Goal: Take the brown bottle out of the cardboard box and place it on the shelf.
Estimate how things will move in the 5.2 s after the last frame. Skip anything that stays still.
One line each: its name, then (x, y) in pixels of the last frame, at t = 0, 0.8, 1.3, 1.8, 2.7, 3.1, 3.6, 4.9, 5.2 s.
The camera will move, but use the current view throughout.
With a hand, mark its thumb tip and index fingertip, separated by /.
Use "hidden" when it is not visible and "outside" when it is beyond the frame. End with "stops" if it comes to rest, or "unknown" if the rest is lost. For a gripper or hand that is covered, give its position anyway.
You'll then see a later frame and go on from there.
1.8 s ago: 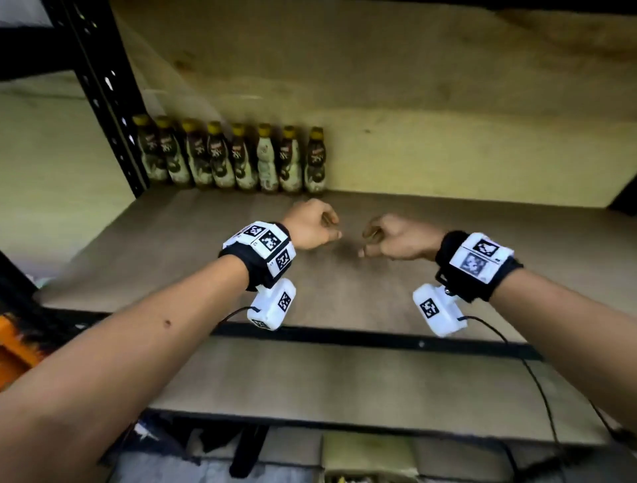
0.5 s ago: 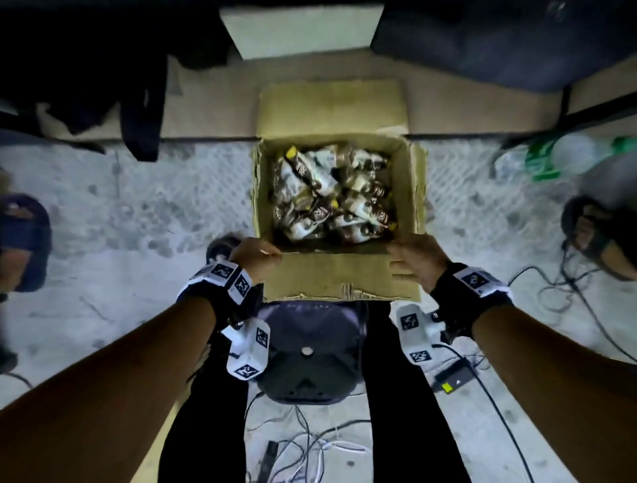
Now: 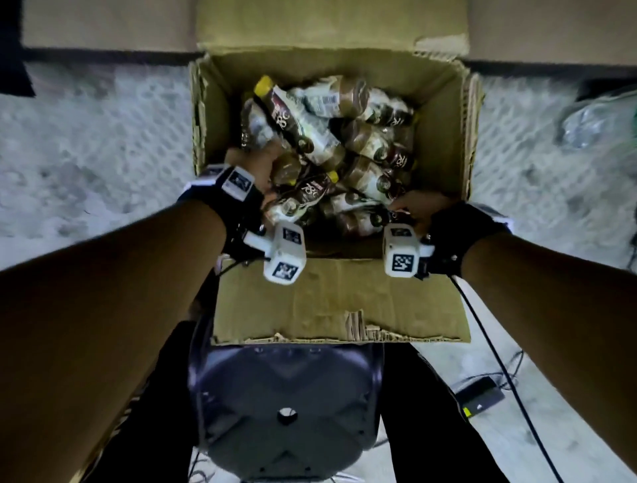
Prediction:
brown bottle with yellow cap: (246, 182) (245, 270) (254, 220) (274, 208) hidden hidden hidden hidden hidden
brown bottle with yellow cap: (373, 180) (373, 180) (424, 136) (407, 173) hidden hidden hidden hidden hidden
right hand: (386, 209)/(390, 206) (435, 252)/(421, 265) (403, 174)/(409, 189) (384, 189)/(400, 189) unknown

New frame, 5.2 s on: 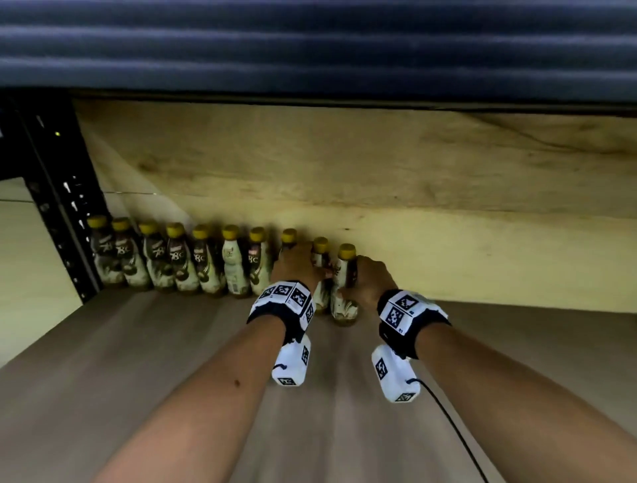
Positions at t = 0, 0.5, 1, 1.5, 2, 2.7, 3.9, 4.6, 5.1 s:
brown bottle with yellow cap: (344, 284) (343, 265) (339, 256) stops
left hand: (329, 270)/(313, 255) (323, 261)/(308, 244) (297, 316)/(290, 291) outside outside outside outside outside outside
right hand: (336, 293)/(346, 274) (334, 270)/(346, 257) (346, 340)/(359, 323) outside outside outside outside outside outside

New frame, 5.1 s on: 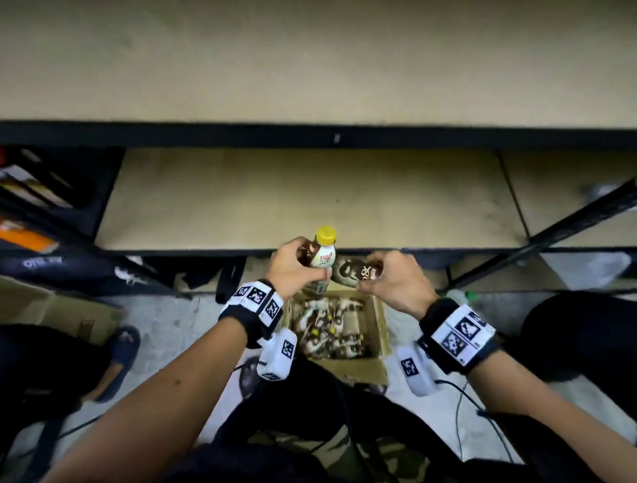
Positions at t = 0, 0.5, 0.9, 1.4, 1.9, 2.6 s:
brown bottle with yellow cap: (318, 260) (340, 86) (321, 39) (321, 26) outside outside
brown bottle with yellow cap: (358, 270) (396, 74) (374, 32) (373, 29) outside outside
left hand: (335, 274)/(319, 256) (355, 113)/(347, 78) (338, 57)/(326, 24) (348, 19)/outside outside outside
right hand: (355, 288)/(364, 271) (372, 76)/(390, 49) (353, 19)/outside (364, 52)/(373, 9) outside outside

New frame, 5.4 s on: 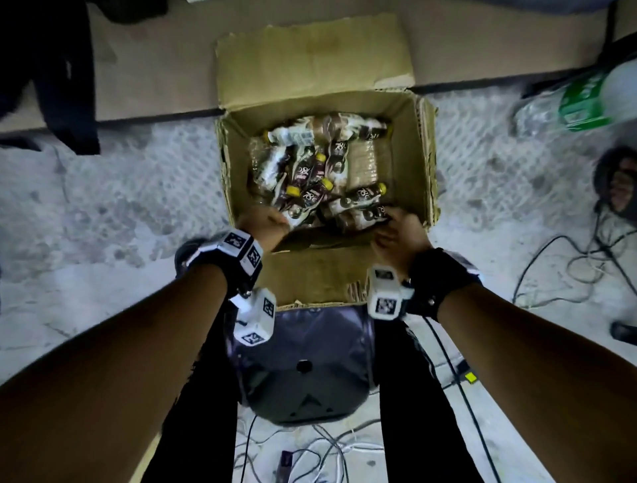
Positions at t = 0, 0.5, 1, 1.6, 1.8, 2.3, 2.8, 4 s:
brown bottle with yellow cap: (305, 202) (303, 209) (302, 216) (250, 246) (214, 295) hidden hidden hidden
brown bottle with yellow cap: (361, 218) (353, 218) (346, 218) (378, 280) (379, 331) hidden hidden hidden

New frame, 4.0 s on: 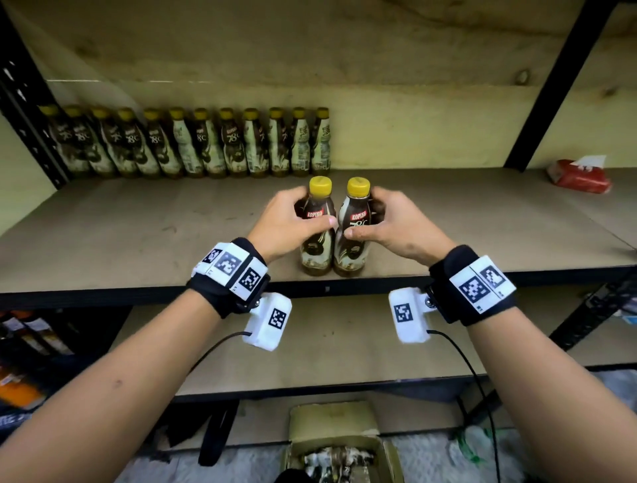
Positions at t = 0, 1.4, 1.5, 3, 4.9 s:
brown bottle with yellow cap: (317, 225) (344, 143) stops
brown bottle with yellow cap: (352, 226) (372, 165) (374, 155) (363, 141) (363, 141)
left hand: (337, 221)/(330, 204) (345, 129)/(345, 118) (344, 132)/(347, 119) (350, 179)/(346, 160) outside
right hand: (341, 234)/(347, 207) (372, 161)/(376, 151) (371, 156)/(376, 143) (363, 189)/(367, 178) outside

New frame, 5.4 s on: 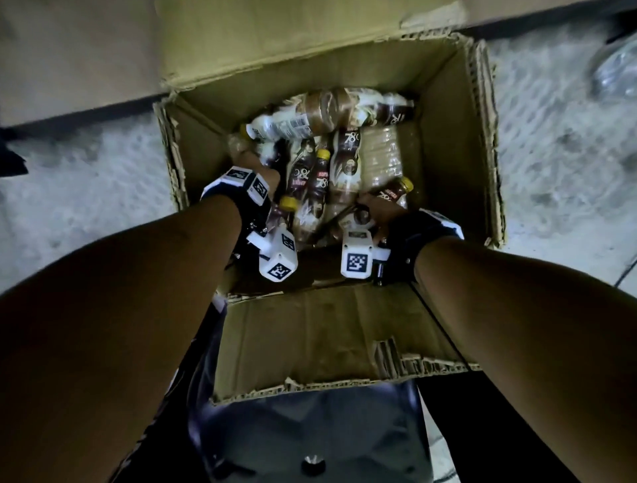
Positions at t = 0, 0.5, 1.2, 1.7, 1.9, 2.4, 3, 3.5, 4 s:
brown bottle with yellow cap: (261, 187) (258, 213) hidden hidden hidden hidden hidden hidden hidden
brown bottle with yellow cap: (378, 202) (356, 239) hidden hidden hidden hidden hidden hidden hidden
right hand: (353, 209)/(351, 212) (350, 222)/(352, 236) unknown

